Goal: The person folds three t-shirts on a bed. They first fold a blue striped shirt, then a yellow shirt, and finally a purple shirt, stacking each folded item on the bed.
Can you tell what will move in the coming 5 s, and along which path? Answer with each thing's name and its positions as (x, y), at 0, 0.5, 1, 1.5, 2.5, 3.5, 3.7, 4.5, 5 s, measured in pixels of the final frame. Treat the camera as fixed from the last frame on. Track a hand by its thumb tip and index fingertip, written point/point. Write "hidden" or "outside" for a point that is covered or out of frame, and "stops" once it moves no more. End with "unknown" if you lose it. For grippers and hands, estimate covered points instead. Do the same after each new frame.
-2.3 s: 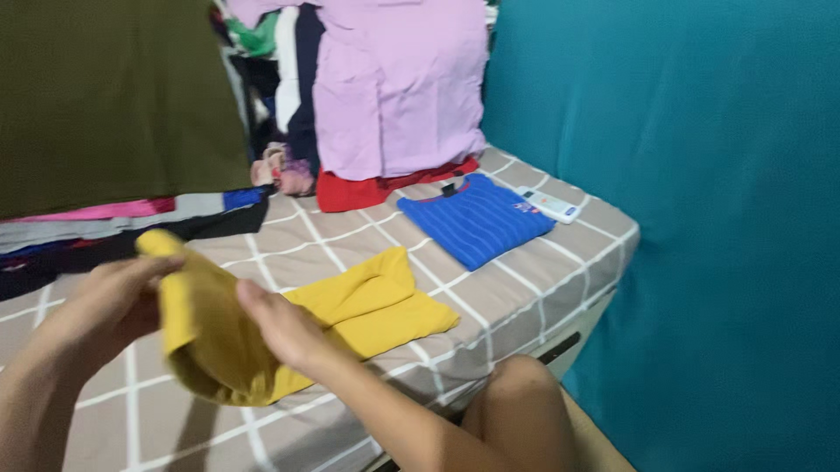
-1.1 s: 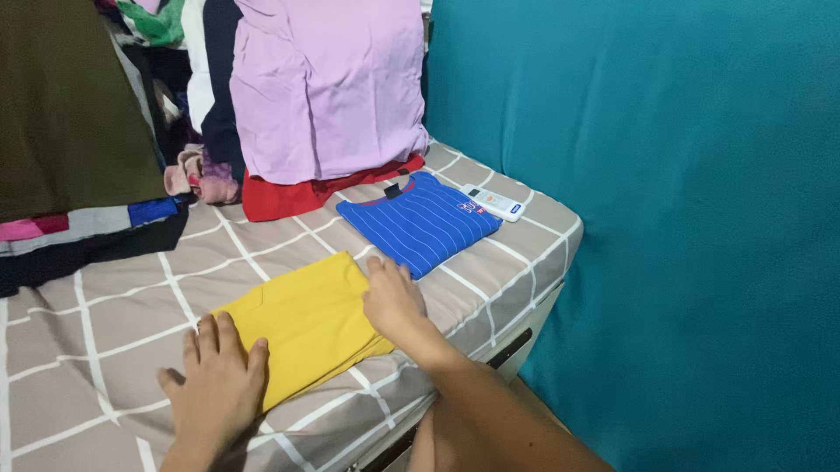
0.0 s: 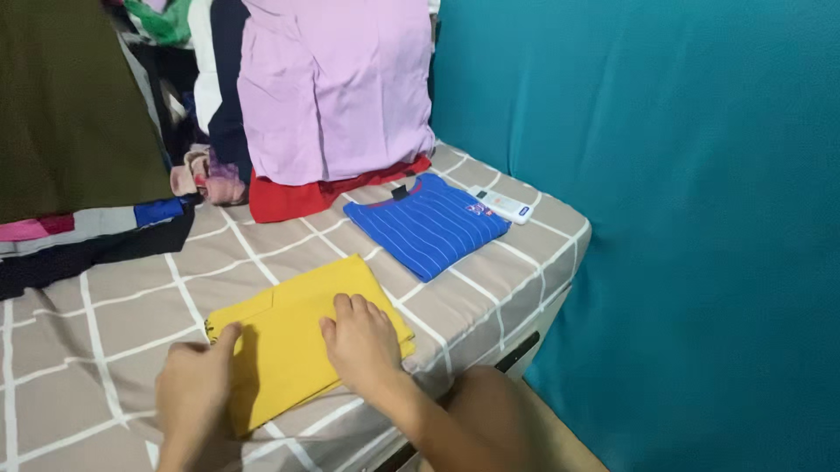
yellow t-shirt with black lettering: (295, 341) (198, 284) (234, 366) (251, 370) (230, 359) (252, 351) (245, 360) (249, 355) (310, 315)
left hand: (235, 322)/(208, 349) (276, 362)/(285, 322) (159, 404)/(153, 417) (162, 414)/(163, 425) (146, 305)/(132, 298) (213, 344)/(169, 333) (173, 328)/(146, 331) (195, 353)/(185, 376) (236, 290)/(255, 299)
right hand: (316, 310)/(336, 289) (306, 249)/(262, 263) (288, 326)/(314, 316) (320, 324)/(322, 326) (293, 278)/(302, 253) (317, 302)/(329, 296) (306, 273)/(321, 278) (293, 302)/(319, 305) (356, 258)/(339, 262)

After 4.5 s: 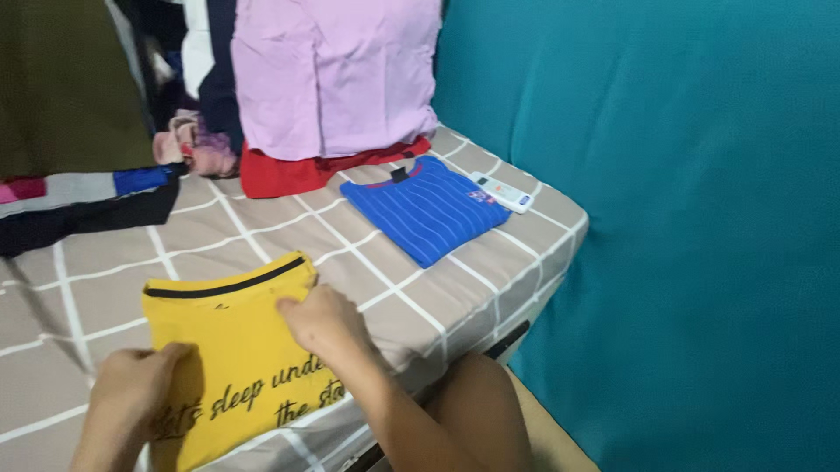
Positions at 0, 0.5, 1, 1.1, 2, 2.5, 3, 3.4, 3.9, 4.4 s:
yellow t-shirt with black lettering: (239, 357) (311, 316) (407, 148) (411, 141) (438, 199) (434, 180) (431, 207) (430, 209) stops
left hand: (179, 351)/(168, 375) (225, 286)/(245, 296) (372, 155)/(378, 145) (387, 160)/(395, 155) (414, 214)/(418, 220) (421, 186)/(424, 187) (407, 235)/(399, 230) (407, 251)/(385, 238) (370, 273)/(367, 270) (261, 235)/(272, 240)
right hand: (287, 302)/(314, 306) (356, 259)/(338, 263) (432, 277)/(432, 263) (435, 281)/(433, 267) (442, 277)/(443, 257) (442, 275)/(444, 256) (441, 272)/(442, 254) (429, 279)/(431, 262) (418, 275)/(420, 262) (408, 266)/(419, 263)

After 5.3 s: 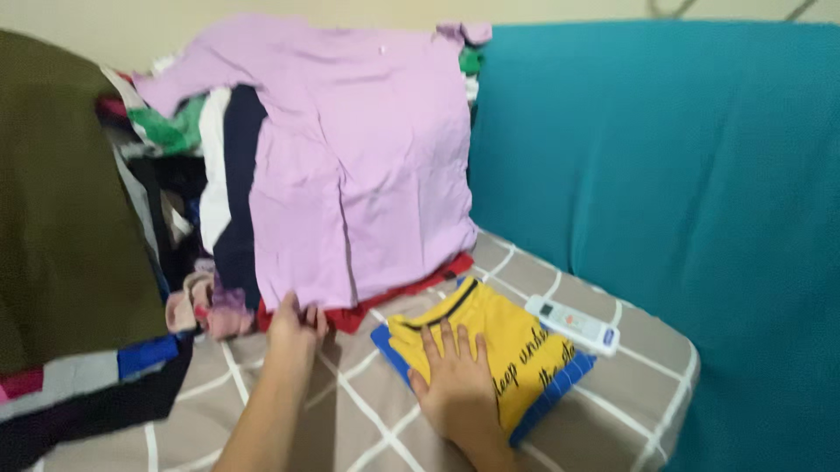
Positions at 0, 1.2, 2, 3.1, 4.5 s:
light purple t-shirt: (357, 160) outside hidden outside outside

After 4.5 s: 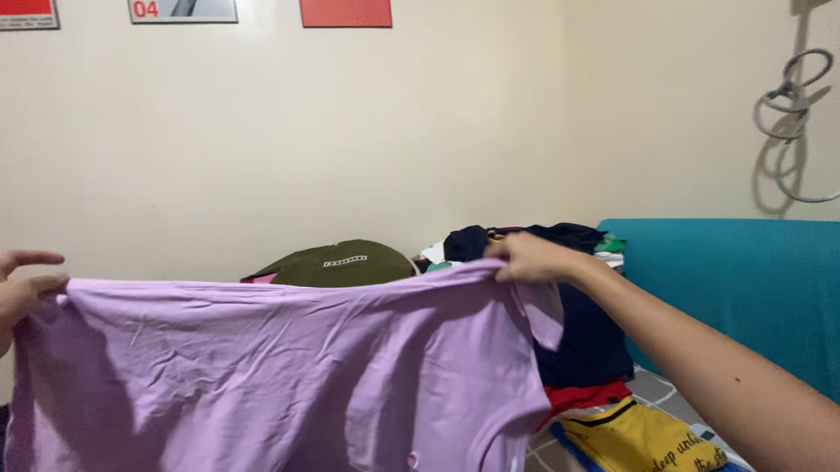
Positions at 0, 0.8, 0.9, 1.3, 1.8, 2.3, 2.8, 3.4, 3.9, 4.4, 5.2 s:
light purple t-shirt: (295, 380) (341, 419) (351, 415) (328, 401) (355, 355) (344, 460) outside outside outside (304, 465) (332, 408)
left hand: (67, 275)/(66, 255) (90, 288)/(109, 284) (107, 319)/(120, 302) (87, 305)/(95, 309) (44, 214)/(61, 218) (173, 428)/(149, 402) outside outside outside (125, 402)/(98, 404) outside/(13, 265)
right hand: (503, 278)/(493, 269) (552, 184)/(546, 184) (549, 187)/(543, 186) (565, 182)/(570, 184) (637, 35)/(635, 29) (445, 329)/(449, 311) outside outside outside (530, 407)/(514, 384) (594, 233)/(572, 227)

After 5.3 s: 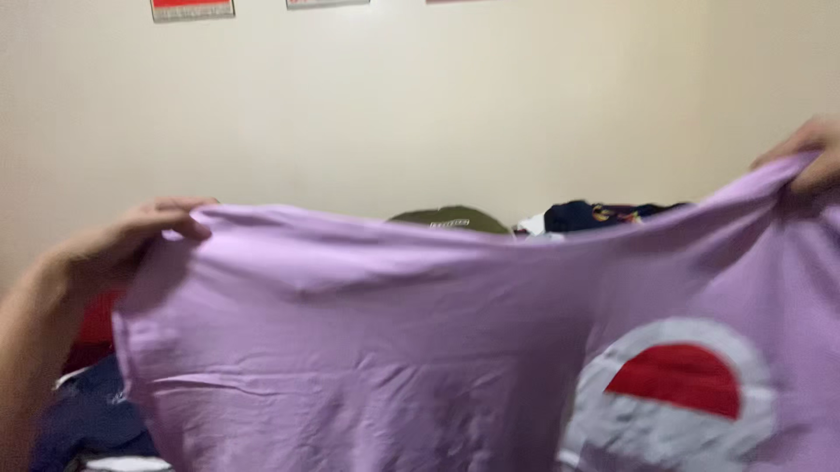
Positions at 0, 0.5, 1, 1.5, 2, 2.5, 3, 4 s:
light purple t-shirt: (459, 354) (440, 467) outside (409, 458) (415, 471) (430, 456) (436, 457) (435, 470)
left hand: (212, 223)/(223, 217) (299, 375)/(279, 350) outside/(341, 443) outside outside outside outside outside
right hand: (775, 210)/(738, 200) (561, 347)/(565, 305) (496, 454)/(507, 420) outside outside outside/(544, 468) (614, 406)/(651, 379) (620, 448)/(629, 427)

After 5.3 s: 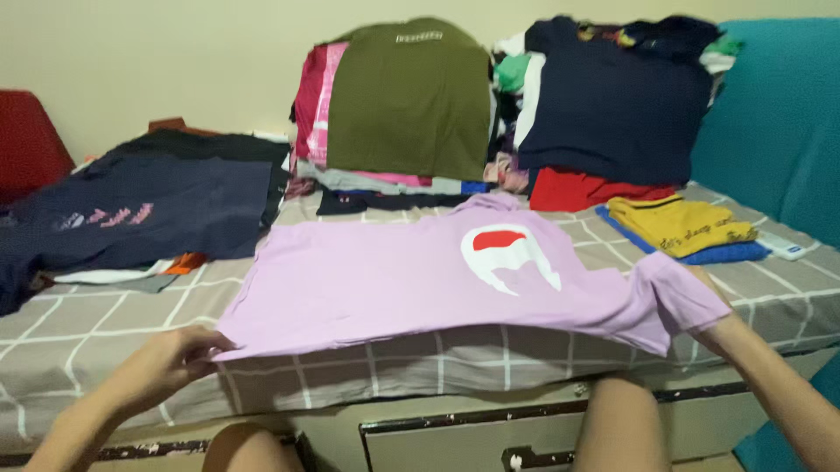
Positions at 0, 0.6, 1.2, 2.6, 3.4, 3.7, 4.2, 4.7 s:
light purple t-shirt: (420, 282) (404, 273) (396, 264) (395, 267) (398, 282) (398, 277) (401, 262) (437, 256)
left hand: (223, 366)/(236, 346) (219, 264)/(227, 277) (207, 298)/(199, 287) (349, 293)/(348, 280) (300, 297)/(294, 292) (272, 290)/(258, 278) (393, 284)/(378, 259) (434, 271)/(427, 266)
right hand: (645, 251)/(635, 255) (574, 234)/(567, 241) (581, 268)/(573, 276) (474, 281)/(471, 264) (485, 263)/(486, 235) (500, 262)/(519, 233) (517, 267)/(542, 246) (531, 262)/(553, 255)

